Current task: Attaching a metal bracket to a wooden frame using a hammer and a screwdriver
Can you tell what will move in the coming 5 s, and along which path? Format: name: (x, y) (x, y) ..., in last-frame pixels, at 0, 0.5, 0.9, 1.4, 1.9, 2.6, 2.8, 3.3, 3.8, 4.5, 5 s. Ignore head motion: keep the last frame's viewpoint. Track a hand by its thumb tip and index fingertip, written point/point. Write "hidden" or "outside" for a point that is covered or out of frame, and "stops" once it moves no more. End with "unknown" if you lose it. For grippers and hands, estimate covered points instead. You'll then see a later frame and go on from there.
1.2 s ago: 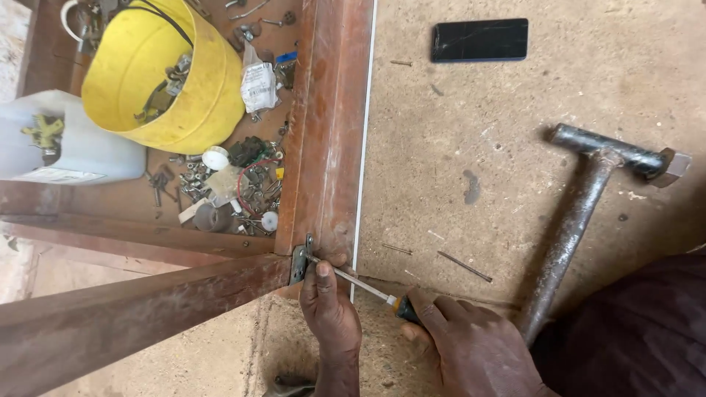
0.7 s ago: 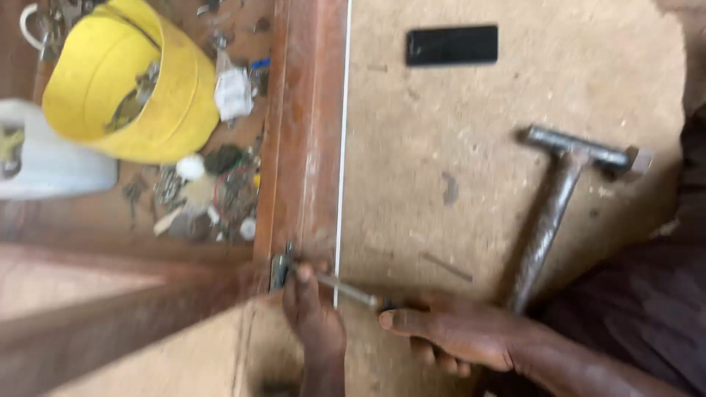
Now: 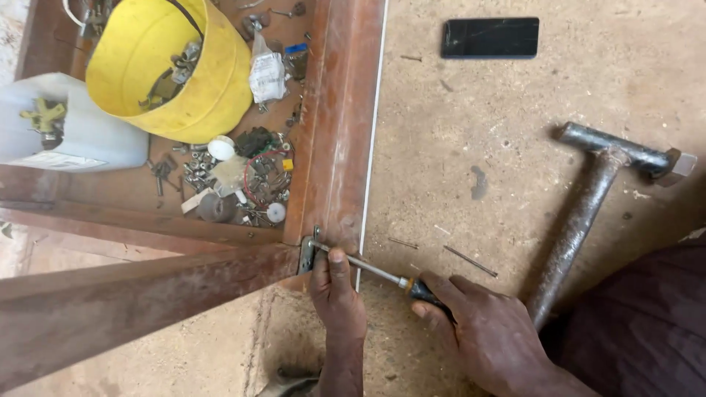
screwdriver with black and orange handle: (399, 281) (401, 282) (400, 278) (395, 286) (401, 285) (430, 250) (512, 211) (540, 203) (578, 193) (599, 164) (547, 148)
blue smartphone with black screen: (491, 37) (491, 37) (491, 37) (491, 37) (491, 37) (491, 37) (491, 37) (491, 37) (491, 37) (491, 37) (479, 13)
left hand: (335, 258)/(352, 259) (337, 261)/(350, 275) (335, 260)/(350, 264) (331, 261)/(352, 256) (329, 262)/(350, 260) (305, 284)/(305, 277) (280, 306)/(223, 268) (282, 288)/(245, 238) (290, 327)/(238, 309) (397, 112)/(397, 82) (445, 45)/(459, 1)
right hand: (421, 310)/(426, 279) (426, 311)/(430, 277) (420, 300)/(432, 281) (415, 291)/(430, 330) (421, 312)/(428, 280) (466, 277)/(451, 283) (534, 244)/(505, 250) (546, 241)/(532, 251) (564, 231)/(552, 254) (548, 206)/(552, 232) (512, 193)/(506, 206)

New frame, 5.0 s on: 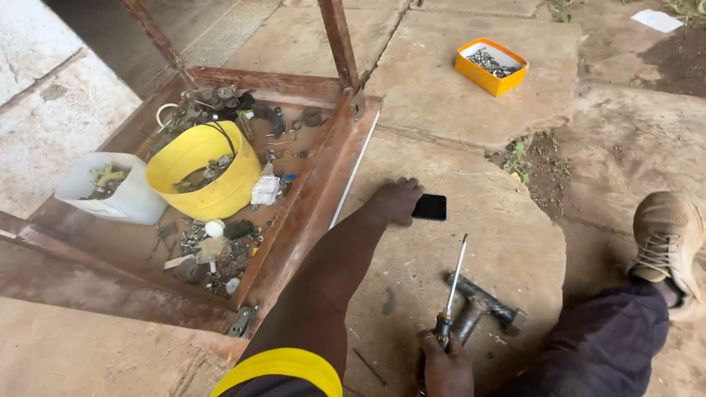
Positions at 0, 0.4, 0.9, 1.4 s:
screwdriver with black and orange handle: (450, 303) (476, 310) (491, 307) (503, 304)
blue smartphone with black screen: (422, 206) (390, 285) outside outside
left hand: (402, 219)/(413, 196) (381, 295)/(398, 283) outside outside
right hand: (422, 332)/(420, 344) (447, 335)/(445, 351) unknown

